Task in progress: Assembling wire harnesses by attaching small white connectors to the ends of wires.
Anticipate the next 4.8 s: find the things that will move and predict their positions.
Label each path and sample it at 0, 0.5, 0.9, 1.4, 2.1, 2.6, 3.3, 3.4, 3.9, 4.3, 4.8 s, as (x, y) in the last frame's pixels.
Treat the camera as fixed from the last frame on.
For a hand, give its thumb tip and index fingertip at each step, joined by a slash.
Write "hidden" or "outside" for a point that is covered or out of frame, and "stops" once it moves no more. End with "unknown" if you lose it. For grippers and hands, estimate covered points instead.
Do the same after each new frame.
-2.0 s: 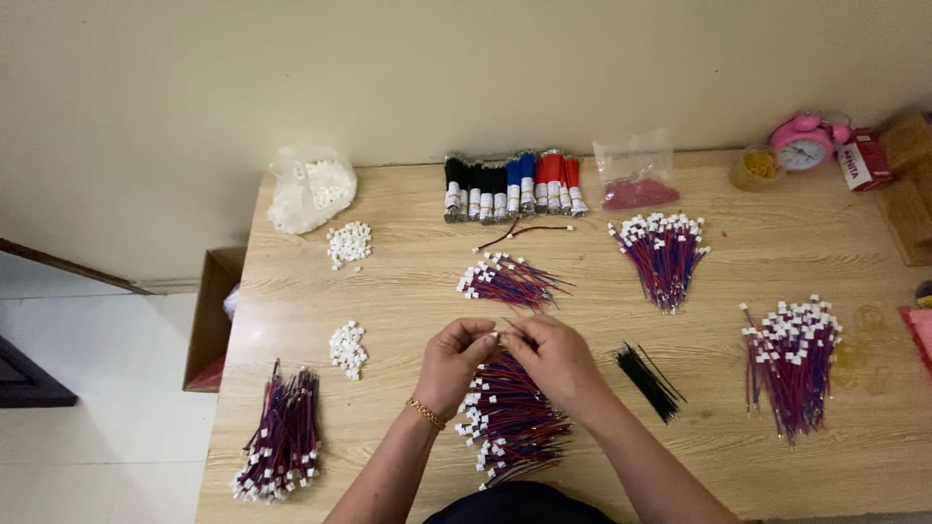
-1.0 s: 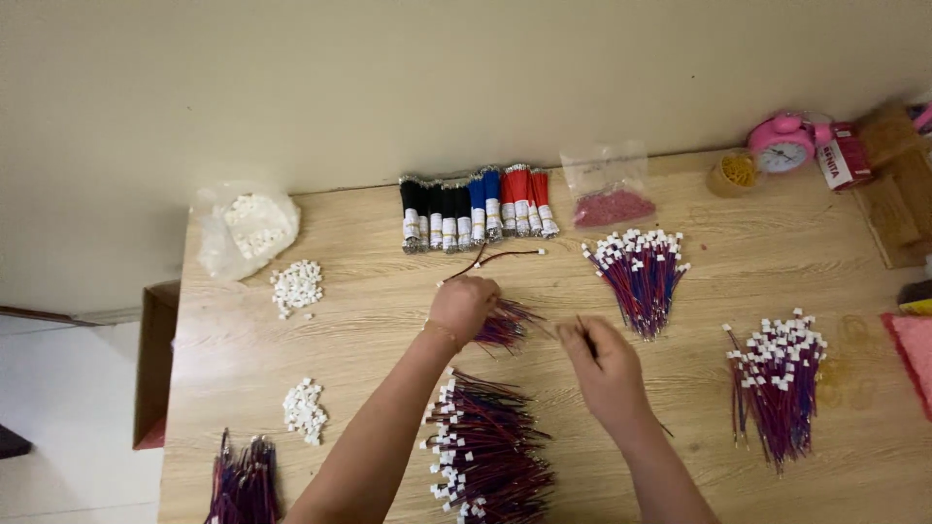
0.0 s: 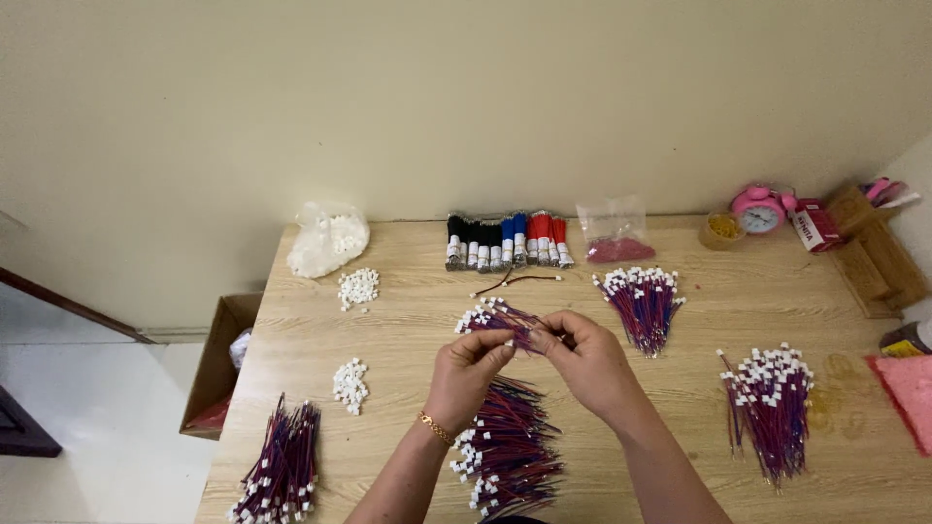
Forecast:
red and blue wire harness with white connector: hidden hidden hidden hidden hidden hidden (500, 314) (501, 314) (501, 326) (506, 343) (502, 344)
single black wire: (539, 333) (530, 345) (525, 343) (530, 350) (522, 356) hidden hidden hidden hidden hidden hidden
single black wire: hidden hidden hidden hidden hidden (574, 320) (559, 324) (555, 316) (540, 320) (525, 344) (521, 348)
left hand: (510, 349)/(509, 335) (505, 348)/(509, 332) (504, 347)/(508, 332) (505, 351)/(511, 336) (512, 356)/(514, 342) (477, 341)/(478, 335) (497, 310)/(493, 310) (498, 309)/(495, 308) (505, 335)/(510, 319) (504, 347)/(504, 330) (499, 348)/(499, 331)
right hand: (536, 334)/(533, 334) (530, 354)/(530, 346) (528, 348)/(530, 343) (530, 357)/(532, 350) (520, 364)/(516, 360) (576, 332)/(572, 335) (560, 331)/(559, 328) (557, 325)/(556, 323) (541, 324)/(540, 319) (529, 341)/(529, 343) (522, 347)/(527, 351)

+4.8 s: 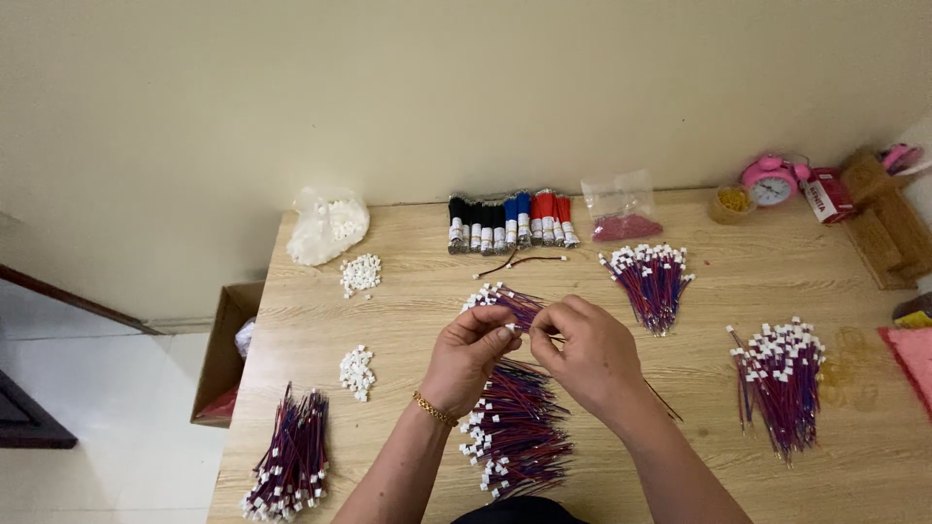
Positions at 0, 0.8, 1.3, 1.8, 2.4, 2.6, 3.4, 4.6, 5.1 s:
bunch of black wires: (661, 402) (661, 402) (661, 402) (661, 402) (637, 377) (638, 379) (637, 375) (728, 332) (646, 343)
red and blue wire harness with white connector: (511, 327) (517, 327) (520, 329) (517, 336) (510, 347) (510, 347) hidden hidden hidden
left hand: (508, 331)/(507, 313) (513, 330)/(511, 313) (517, 331)/(516, 317) (513, 338)/(512, 326) (483, 365)/(487, 353) (504, 364)/(511, 356) (571, 404)/(596, 401) (629, 439)/(641, 389) (609, 330)/(606, 303)
right hand: (532, 330)/(537, 333) (537, 333)/(540, 332) (536, 334)/(542, 338) (523, 344)/(531, 341) (631, 389)/(651, 383) (636, 388)/(646, 390) (627, 385)/(648, 386) (727, 344)/(713, 352) (643, 349)/(633, 351)

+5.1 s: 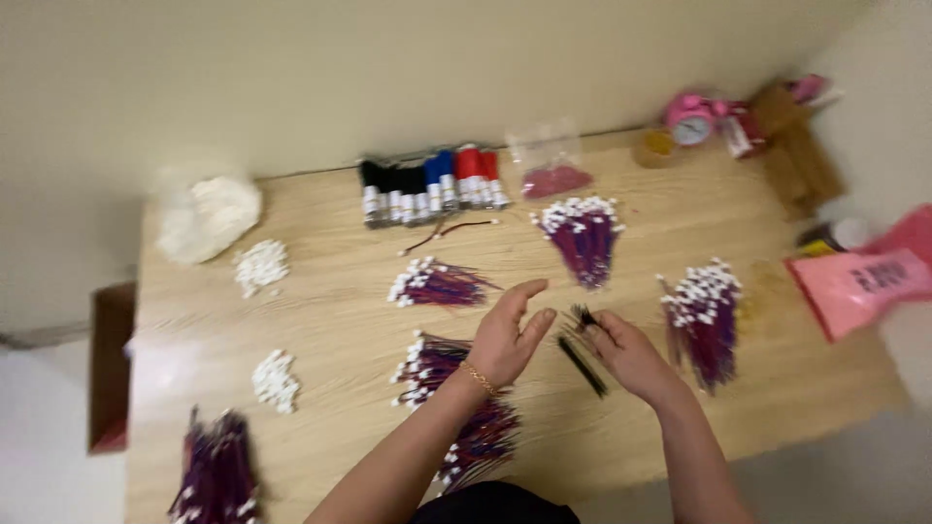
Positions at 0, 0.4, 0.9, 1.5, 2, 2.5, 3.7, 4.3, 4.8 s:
bunch of black wires: (590, 322) (542, 346) (551, 328) (534, 274) (503, 314) (496, 339) (466, 341) (524, 293) (511, 289)
red and blue wire harness with white connector: hidden hidden hidden (434, 257) (448, 312) (450, 337) (444, 345) hidden hidden
left hand: (551, 315)/(546, 284) (533, 322)/(543, 315) (425, 253)/(422, 245) (432, 260)/(431, 255) (440, 314)/(449, 303) (440, 330)/(450, 320) (438, 346)/(446, 343) (433, 267)/(438, 263) (452, 277)/(448, 269)
right hand: (586, 325)/(576, 327) (534, 369)/(523, 369) (533, 330)/(536, 340) (515, 276)/(514, 278) (477, 320)/(484, 315) (465, 342)/(473, 341) (450, 348)/(463, 349) (507, 291)/(508, 296) (497, 288)/(500, 299)

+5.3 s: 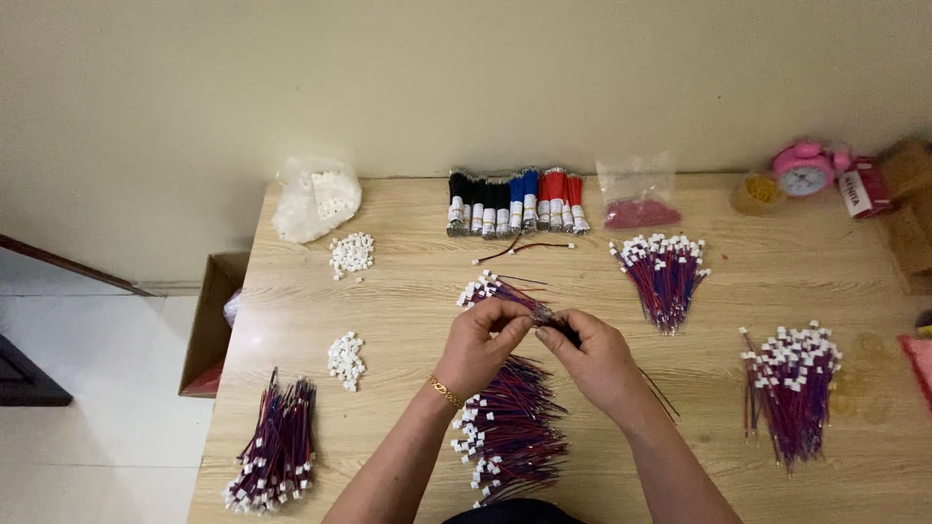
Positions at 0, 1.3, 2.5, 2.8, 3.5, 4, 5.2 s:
bunch of black wires: (562, 329) (552, 347) (571, 310) (578, 307) (558, 342) (569, 350) (560, 352)
red and blue wire harness with white connector: hidden hidden (491, 277) (493, 273) (525, 331) (530, 347) (528, 345)
left hand: (527, 321)/(529, 312) (520, 341)/(525, 329) (489, 276)/(489, 275) (487, 273)/(489, 270) (523, 331)/(525, 325) (529, 345)/(531, 339) (517, 343)/(524, 331)
right hand: (542, 327)/(542, 322) (529, 349)/(539, 337) (561, 309)/(557, 321) (561, 304)/(560, 307) (532, 334)/(529, 338) (543, 349)/(541, 350) (539, 353)/(548, 344)

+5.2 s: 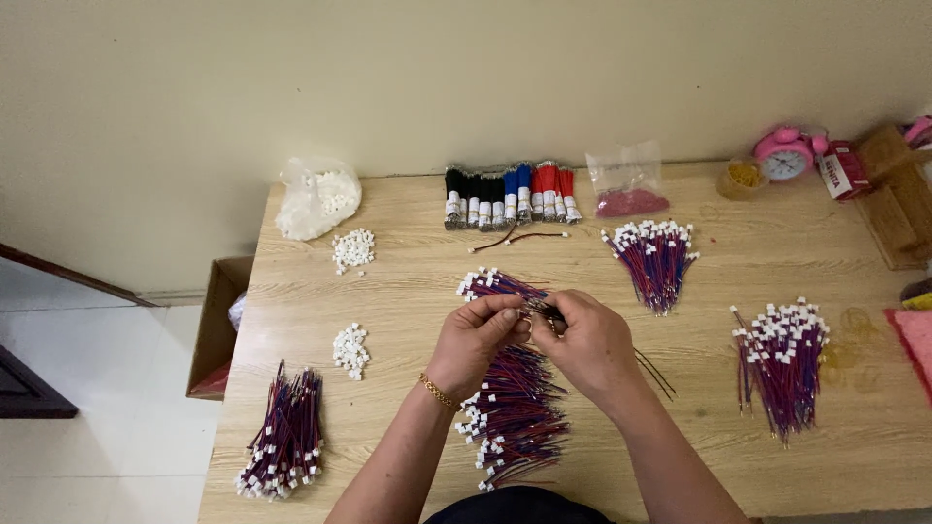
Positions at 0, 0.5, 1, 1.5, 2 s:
bunch of black wires: (552, 316) (555, 314) (540, 326) (527, 332) (581, 293)
red and blue wire harness with white connector: (523, 313) (522, 312) (516, 323) (503, 336) (481, 341)
left hand: (513, 313)/(519, 303) (511, 313)/(519, 304) (511, 327)/(517, 320) (499, 342)/(504, 337) (486, 345)/(486, 338)
right hand: (532, 318)/(541, 310) (525, 320)/(533, 316) (517, 323)/(523, 320) (507, 332)/(515, 338) (571, 289)/(562, 300)

